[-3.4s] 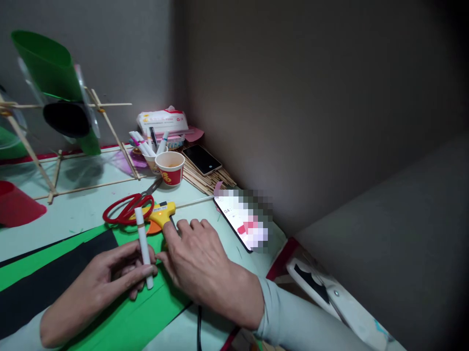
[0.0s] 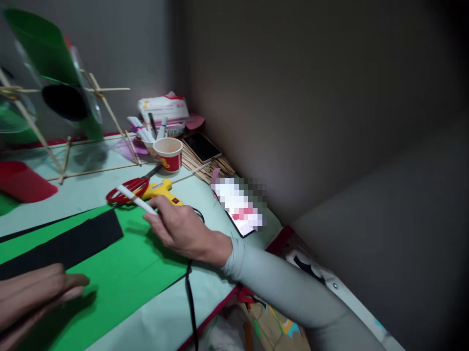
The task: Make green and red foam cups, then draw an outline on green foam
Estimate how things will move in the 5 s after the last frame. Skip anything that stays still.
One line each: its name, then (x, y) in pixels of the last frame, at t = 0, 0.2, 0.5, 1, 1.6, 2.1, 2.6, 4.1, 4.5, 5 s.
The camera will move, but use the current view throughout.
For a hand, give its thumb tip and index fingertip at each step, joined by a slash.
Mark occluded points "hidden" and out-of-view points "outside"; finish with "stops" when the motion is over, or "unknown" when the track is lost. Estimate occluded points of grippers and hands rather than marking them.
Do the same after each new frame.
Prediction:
white marker pen: (139, 202) (158, 199) (136, 210) (97, 212) (114, 198) (114, 196) (123, 206) (43, 298) outside outside
white marker cap: (123, 190) (144, 188) (119, 192) (82, 206) (107, 188) (101, 181) (105, 188) (8, 258) outside outside
black foam strip: (62, 249) (62, 249) (62, 249) (75, 257) (71, 265) (70, 258) (63, 256) (12, 281) stops
green foam strip: (110, 288) (110, 288) (110, 288) (110, 288) outside outside outside outside stops
right hand: (147, 218)/(150, 211) (161, 213)/(157, 212) (138, 227)/(132, 205) (95, 249)/(90, 229) (107, 236)/(102, 214) (109, 226)/(99, 212) (117, 231)/(112, 222) (29, 298)/(35, 305) outside outside

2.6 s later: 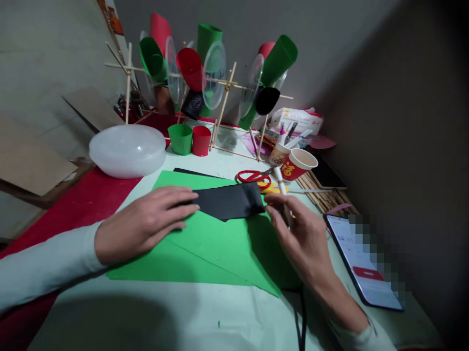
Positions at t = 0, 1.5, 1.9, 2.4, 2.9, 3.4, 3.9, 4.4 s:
white marker pen: (284, 195) (250, 237) (223, 251) (225, 247) (230, 242) (230, 245) (245, 231) (295, 207)
white marker cap: (278, 174) (239, 195) (198, 213) (197, 219) (187, 206) (178, 194) (183, 237) (187, 275)
green foam strip: (213, 244) (194, 250) stops
left hand: (183, 220)/(201, 208) (194, 280)/(203, 245) (211, 210)/(209, 216) (204, 216)/(196, 232) (152, 156)/(147, 175) (182, 186)/(178, 198) (176, 188)/(180, 197) (193, 278)/(204, 282)
right hand: (268, 212)/(264, 202) (247, 232)/(238, 236) (218, 245)/(213, 233) (217, 239)/(218, 260) (225, 238)/(222, 254) (228, 232)/(217, 245) (241, 213)/(238, 206) (270, 198)/(276, 191)

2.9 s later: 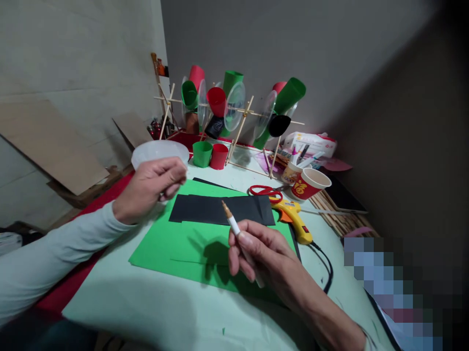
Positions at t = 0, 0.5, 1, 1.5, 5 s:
white marker pen: (241, 241) (241, 244) (256, 234) (303, 216) (296, 216)
white marker cap: (206, 205) (199, 195) (198, 234) (197, 274) hidden
left hand: (187, 161)/(179, 176) (203, 189)/(198, 199) (198, 190)/(199, 199) (202, 278)/(212, 285) unknown
right hand: (237, 235)/(233, 252) (239, 231)/(228, 243) (253, 218)/(250, 211) (280, 206)/(285, 201) (284, 210)/(276, 214)

